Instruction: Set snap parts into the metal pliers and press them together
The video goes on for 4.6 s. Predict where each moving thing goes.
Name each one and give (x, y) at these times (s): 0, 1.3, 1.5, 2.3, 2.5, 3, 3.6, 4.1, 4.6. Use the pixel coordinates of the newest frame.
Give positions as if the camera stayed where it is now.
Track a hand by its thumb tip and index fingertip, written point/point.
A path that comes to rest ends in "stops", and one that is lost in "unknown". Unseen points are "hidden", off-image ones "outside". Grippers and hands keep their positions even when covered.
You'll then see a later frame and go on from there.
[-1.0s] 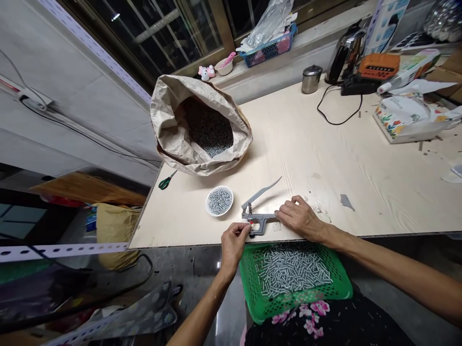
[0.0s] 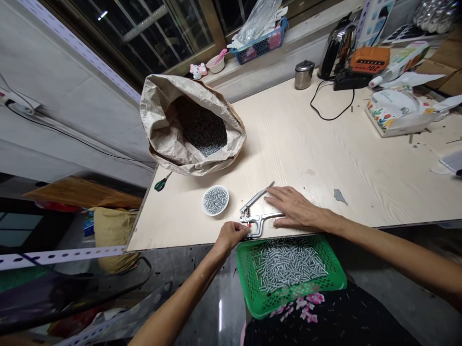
metal snap pliers: (256, 217) (267, 206) (259, 211) (255, 219) (253, 211) (256, 205) stops
left hand: (252, 228)/(245, 239) (269, 211)/(269, 204) (267, 221)/(266, 207) (249, 227)/(244, 234) (244, 222)/(243, 227) (206, 207)/(207, 208) (202, 209)/(206, 210) (233, 220)/(238, 222) (238, 217)/(240, 220)
right hand: (273, 223)/(266, 202) (273, 209)/(272, 203) (274, 208)/(265, 193) (271, 220)/(272, 219) (267, 206)/(269, 208) (273, 198)/(273, 204) stops

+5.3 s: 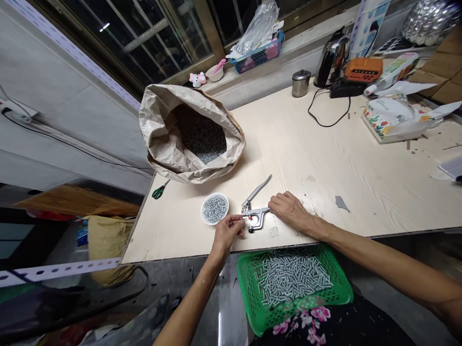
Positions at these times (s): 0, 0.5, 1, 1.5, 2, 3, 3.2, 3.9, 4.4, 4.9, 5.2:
metal snap pliers: (256, 211) (255, 212) (254, 216) (257, 224) (259, 225) (260, 221) (264, 215) (263, 217) (260, 222) stops
left hand: (247, 220)/(243, 218) (247, 221)/(247, 223) (254, 225)/(248, 233) (256, 235)/(249, 246) (256, 236)/(250, 247) (264, 231)/(256, 216) (272, 224)/(267, 199) (261, 217)/(258, 205) (256, 235)/(250, 246) (250, 251)/(251, 246) (210, 209)/(212, 212)
right hand: (272, 205)/(274, 210) (271, 207)/(274, 212) (270, 209)/(273, 213) (271, 216)/(273, 220) (275, 231)/(260, 200) (275, 226)/(262, 205) (278, 226)/(265, 201) (281, 225)/(270, 198) (276, 220)/(278, 221) stops

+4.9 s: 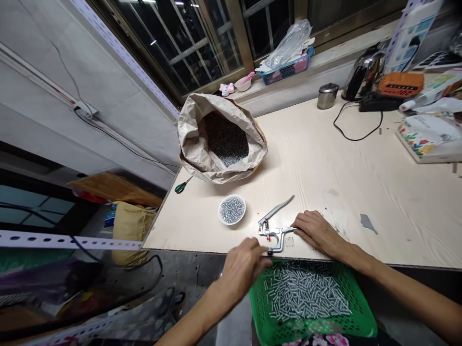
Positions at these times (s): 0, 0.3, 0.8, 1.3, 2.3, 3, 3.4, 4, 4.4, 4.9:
metal snap pliers: (275, 231) (276, 231) (275, 230) (275, 229) (277, 230) (278, 230) (278, 230) (290, 222) (288, 222) (276, 230)
left hand: (264, 255)/(266, 250) (228, 208)/(229, 212) (226, 209)/(229, 205) (271, 237)/(266, 243) (277, 243)/(263, 249) (277, 243)/(265, 250) (275, 243)/(265, 253) (294, 233)/(295, 216) (292, 226)/(291, 212) (270, 239)/(264, 248)
right hand: (294, 228)/(294, 230) (294, 228)/(293, 230) (293, 228)/(294, 230) (294, 227)/(295, 229) (293, 231)/(293, 226) (293, 232)/(283, 202) (298, 233)/(290, 213) (302, 233)/(296, 218) (299, 231)/(294, 214) (292, 232)/(294, 232)

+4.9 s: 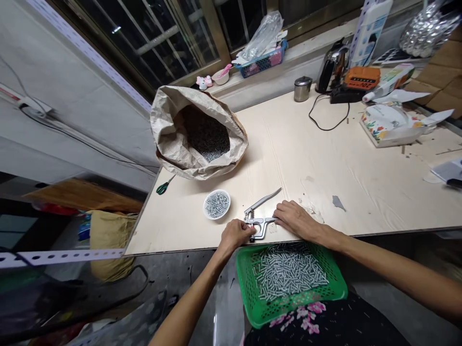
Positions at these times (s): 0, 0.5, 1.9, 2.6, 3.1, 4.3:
left hand: (255, 229)/(250, 238) (247, 237)/(246, 245) (229, 212)/(229, 217) (251, 231)/(249, 239) (257, 234)/(246, 240) (255, 234)/(248, 243)
right hand: (275, 220)/(277, 220) (276, 218)/(277, 221) (274, 218)/(275, 221) (275, 217)/(277, 223) (273, 219)/(276, 222) (277, 223)/(274, 208)

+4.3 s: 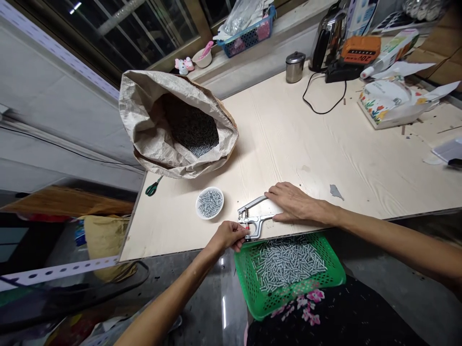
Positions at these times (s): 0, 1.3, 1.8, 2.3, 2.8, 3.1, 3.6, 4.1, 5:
metal snap pliers: (254, 218) (264, 206) (251, 215) (250, 212) (251, 213) (250, 213) (250, 213) (249, 215) (253, 219)
left hand: (251, 232)/(244, 241) (270, 210)/(269, 200) (245, 222)/(240, 230) (234, 225)/(234, 232) (203, 209)/(206, 208) (200, 206)/(203, 209) (212, 212)/(214, 209) (242, 226)/(242, 228) (252, 231)/(242, 239)
right hand: (274, 218)/(270, 203) (271, 209)/(269, 202) (270, 214)/(271, 215) (269, 209)/(270, 211) (270, 209)/(270, 212) (270, 208)/(270, 212) (269, 209)/(270, 213) (270, 209)/(271, 212) (267, 211)/(267, 210)

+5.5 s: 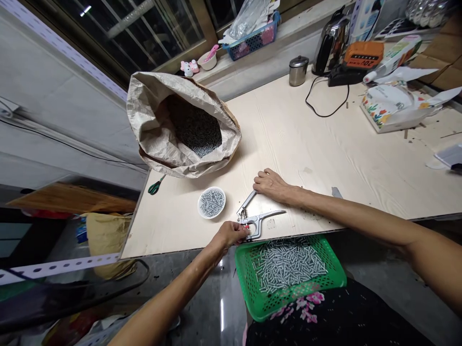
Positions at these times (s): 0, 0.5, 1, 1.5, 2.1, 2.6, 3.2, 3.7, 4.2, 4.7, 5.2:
metal snap pliers: (254, 217) (256, 218) (256, 215) (270, 207) (254, 215) (251, 215) (251, 213) stops
left hand: (255, 231)/(244, 237) (255, 231)/(248, 237) (255, 224)/(251, 222) (273, 211)/(272, 205) (240, 215)/(237, 226) (241, 225)/(240, 229) (199, 208)/(200, 208) (195, 210)/(202, 210) (208, 205)/(213, 206) (214, 207)/(218, 206) (242, 219)/(240, 224)
right hand: (257, 188)/(259, 190) (276, 221)/(259, 193) (276, 218)/(266, 200) (276, 207)/(277, 204) (277, 214)/(270, 204) (270, 210)/(270, 213) stops

